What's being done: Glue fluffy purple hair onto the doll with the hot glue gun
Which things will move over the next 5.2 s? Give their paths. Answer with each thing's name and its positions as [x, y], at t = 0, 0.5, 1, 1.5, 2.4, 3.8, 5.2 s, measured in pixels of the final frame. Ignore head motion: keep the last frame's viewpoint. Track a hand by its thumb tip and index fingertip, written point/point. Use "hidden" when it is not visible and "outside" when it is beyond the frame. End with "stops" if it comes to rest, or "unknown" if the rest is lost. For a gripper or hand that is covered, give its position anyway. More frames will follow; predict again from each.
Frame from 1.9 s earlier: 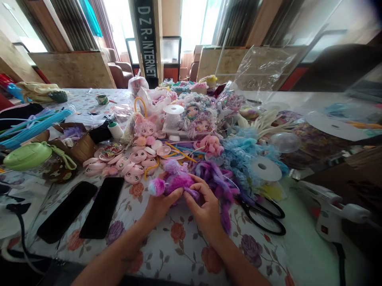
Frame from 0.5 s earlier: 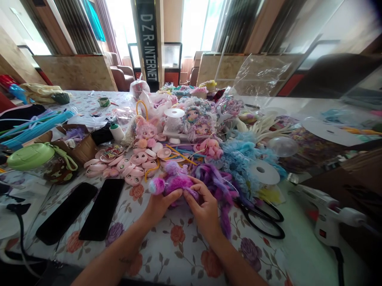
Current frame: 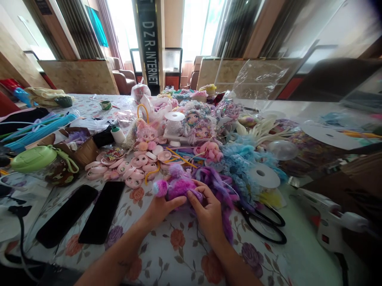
left hand: [184, 194]/[178, 175] [180, 194]/[175, 179] [177, 185]/[178, 178] [181, 192]/[177, 177] [163, 177]/[172, 173] [175, 186]/[174, 175] [179, 193]/[174, 174]
right hand: [189, 190]/[192, 196] [185, 193]/[188, 196] [190, 190]/[191, 194] [178, 202]/[191, 176] stops

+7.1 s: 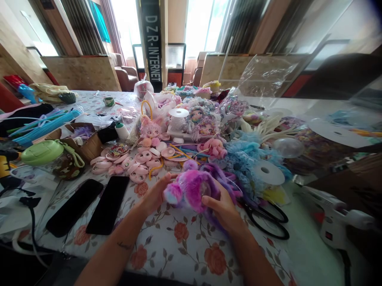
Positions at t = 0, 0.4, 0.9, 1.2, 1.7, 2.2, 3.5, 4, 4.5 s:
purple fluffy doll head with pom-poms: [192, 189] [184, 182] [184, 187] [185, 189] [186, 197] [183, 192] [181, 194] [187, 204] [180, 197]
left hand: [170, 172]/[184, 176] [178, 181]/[181, 173] [171, 180]/[183, 184] [183, 187]/[186, 190] [197, 210]/[191, 179] [180, 183]/[188, 186] [179, 180]/[191, 184] [185, 183]/[191, 182] [181, 182]/[192, 191]
right hand: [200, 195]/[197, 173] [201, 190]/[209, 175] [189, 198]/[196, 177] [187, 190]/[195, 178] [190, 178]/[192, 184] [191, 193]/[195, 176] [181, 221]/[171, 199] [201, 191]/[184, 181] [191, 235]/[174, 206]

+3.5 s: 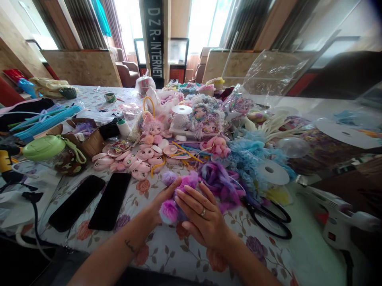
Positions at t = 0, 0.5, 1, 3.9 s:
purple fluffy doll head with pom-poms: [184, 192] [190, 202] [183, 195] [195, 192]
left hand: [182, 178]/[194, 182] [188, 181]/[194, 181] [183, 180]/[194, 190] [182, 182]/[191, 176]
right hand: [184, 220]/[174, 198] [205, 190]/[187, 179] [196, 234]/[178, 205] [203, 197]/[200, 180]

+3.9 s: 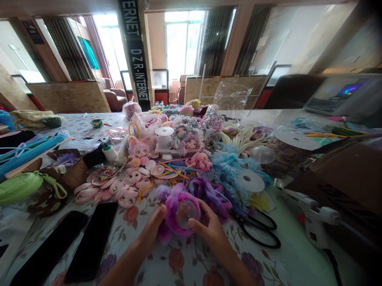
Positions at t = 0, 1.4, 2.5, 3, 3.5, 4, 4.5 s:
purple fluffy doll head with pom-poms: [181, 212] [171, 201] [175, 208] [172, 204] [175, 204] [175, 207] [171, 212]
left hand: [167, 204]/[177, 196] [178, 215]/[165, 186] [170, 214]/[175, 189] [181, 226]/[173, 190] [178, 221]/[165, 185] [178, 225]/[175, 192] [179, 230]/[177, 190]
right hand: [188, 217]/[186, 198] [173, 258]/[168, 272] [181, 219]/[177, 213] [182, 215]/[179, 222] [245, 182]/[241, 183] [190, 221]/[180, 218] [180, 215]/[170, 216]

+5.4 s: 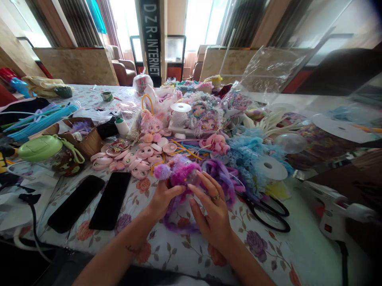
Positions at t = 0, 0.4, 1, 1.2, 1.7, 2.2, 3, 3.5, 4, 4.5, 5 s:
purple fluffy doll head with pom-poms: [184, 175] [181, 170] [184, 172] [185, 173] [191, 185] [194, 185] [192, 184] [192, 184] hidden hidden hidden
black smartphone with square corners: [110, 200] [110, 200] [110, 200] [110, 200] [110, 200] [110, 200] [113, 201] [119, 200] [197, 203] [198, 198] [197, 197]
right hand: [195, 199]/[188, 187] [183, 199]/[184, 179] [184, 200]/[181, 182] [183, 198]/[179, 180] [199, 195]/[193, 178] [206, 188]/[207, 166] [195, 196]/[198, 177] [205, 203]/[202, 191] [210, 211]/[205, 189] [209, 208]/[205, 186] [205, 208]/[202, 184]

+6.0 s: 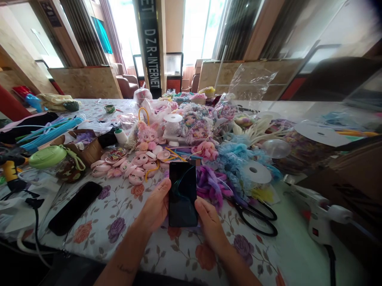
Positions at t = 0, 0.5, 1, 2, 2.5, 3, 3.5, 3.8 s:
left hand: [172, 178]/[177, 175] [167, 176]/[177, 174] [168, 172]/[178, 169] [170, 176]/[179, 173] [173, 181]/[181, 178] [173, 182]/[181, 180] stops
right hand: [194, 198]/[184, 201] [197, 204]/[194, 193] [193, 202]/[192, 189] [203, 202]/[204, 189] [196, 206]/[194, 193] [197, 209]/[194, 197] [195, 203]/[193, 189] [200, 205]/[198, 193]

